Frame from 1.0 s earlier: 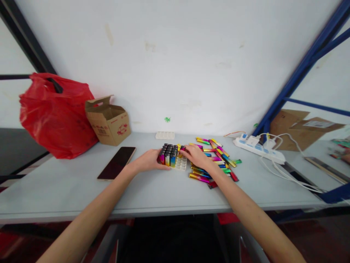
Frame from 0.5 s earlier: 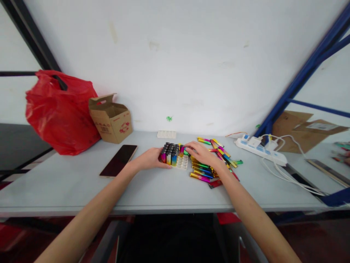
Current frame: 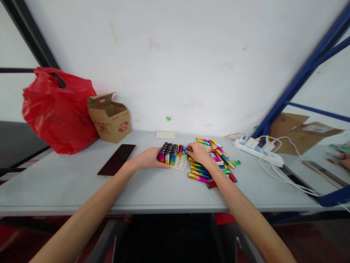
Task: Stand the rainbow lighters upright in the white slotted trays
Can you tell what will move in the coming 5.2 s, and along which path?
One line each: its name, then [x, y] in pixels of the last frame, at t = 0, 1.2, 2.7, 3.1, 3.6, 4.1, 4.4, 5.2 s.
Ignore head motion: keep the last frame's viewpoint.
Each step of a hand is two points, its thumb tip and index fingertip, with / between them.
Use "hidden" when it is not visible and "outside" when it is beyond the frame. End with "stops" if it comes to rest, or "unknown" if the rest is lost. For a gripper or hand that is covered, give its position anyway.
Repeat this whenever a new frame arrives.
blue and gold lighter: [188, 149] [196, 142] [181, 151] [179, 152] [179, 152] [179, 152] [179, 152] hidden
green and gold lighter: [185, 154] [185, 154] [185, 154] [185, 154] [184, 146] [194, 142] [194, 143] [181, 152]
right hand: [186, 151]/[187, 150] [189, 138]/[191, 147] [179, 154]/[182, 153] [187, 145]/[185, 148] [185, 149]/[186, 146] [191, 136]/[189, 138] [187, 139]/[190, 149] [180, 149]/[186, 154]

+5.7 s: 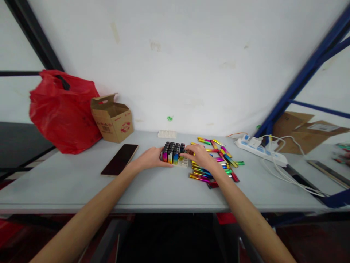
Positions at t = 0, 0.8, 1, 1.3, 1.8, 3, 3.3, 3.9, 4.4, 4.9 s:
red and gold lighter: [214, 144] [214, 143] [214, 143] [216, 140] [205, 137] [194, 144] [186, 150] [182, 155] stops
silver and gold lighter: [219, 142] [219, 142] [219, 142] [219, 142] [219, 142] [219, 142] [219, 142] [219, 142] [219, 142] [215, 136]
right hand: [180, 155]/[184, 156] [214, 141]/[215, 142] [214, 143]/[216, 143] [217, 141]/[217, 137] [202, 138]/[203, 135] [191, 141]/[189, 144] [185, 150]/[189, 155] [180, 156]/[188, 159] [221, 143]/[221, 141] [215, 136]/[216, 139]

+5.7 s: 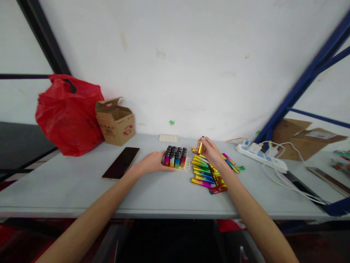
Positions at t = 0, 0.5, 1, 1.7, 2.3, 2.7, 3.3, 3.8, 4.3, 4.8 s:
silver and gold lighter: [201, 145] [197, 149] [191, 154] [183, 161] [182, 162] stops
right hand: [202, 139]/[200, 142] [192, 145]/[198, 157] unknown

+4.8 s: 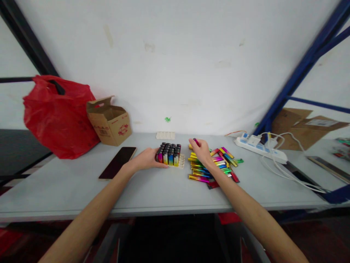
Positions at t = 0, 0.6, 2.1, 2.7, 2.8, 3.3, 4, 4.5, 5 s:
pink and gold lighter: [197, 143] [188, 146] [183, 151] [183, 151] [183, 151] [183, 151] hidden hidden hidden
green and gold lighter: hidden hidden [204, 144] [198, 141] [199, 141] [195, 146] [184, 151] [183, 154] [183, 154]
right hand: [190, 139]/[196, 148] [185, 143]/[187, 149] [204, 146]/[203, 143] [195, 136]/[194, 139] [192, 137]/[193, 144] [189, 143]/[193, 151] [182, 152]/[183, 151] [187, 147]/[192, 153] [199, 149]/[197, 147]

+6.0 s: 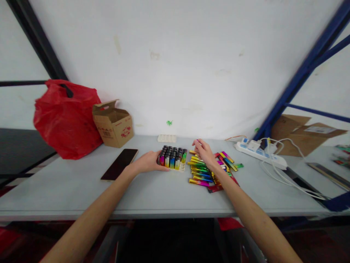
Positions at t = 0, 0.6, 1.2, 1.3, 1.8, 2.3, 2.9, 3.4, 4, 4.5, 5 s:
pink and gold lighter: [198, 145] [196, 147] [185, 156] [184, 157] [184, 158] [184, 158] [184, 158] [184, 158] [184, 158] hidden hidden
red and gold lighter: [195, 153] hidden hidden hidden hidden [197, 152] [198, 146] [197, 145] [194, 147] [184, 158] [183, 160]
right hand: [194, 140]/[194, 146] [190, 144]/[192, 151] [184, 156]/[183, 155] [183, 158]/[183, 156] [190, 148]/[186, 148] [198, 155]/[197, 152] [199, 139]/[199, 143] [191, 142]/[193, 148] [188, 146]/[191, 151] [182, 155]/[183, 156] [181, 159]/[184, 158]

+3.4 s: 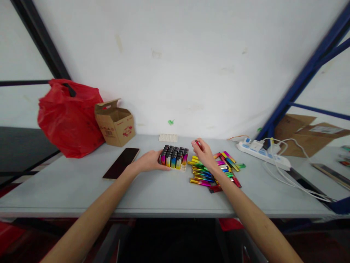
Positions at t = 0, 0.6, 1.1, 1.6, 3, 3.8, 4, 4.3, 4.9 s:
red and gold lighter: [199, 145] [196, 147] [186, 158] stops
silver and gold lighter: hidden hidden hidden hidden [202, 155] [199, 149] stops
right hand: [193, 142]/[194, 148] [190, 146]/[192, 151] [184, 155]/[185, 155] [183, 158]/[185, 158] [200, 156]/[200, 154] [197, 147]/[198, 147] [194, 144]/[197, 151] [192, 144]/[194, 151] [191, 147]/[197, 156]

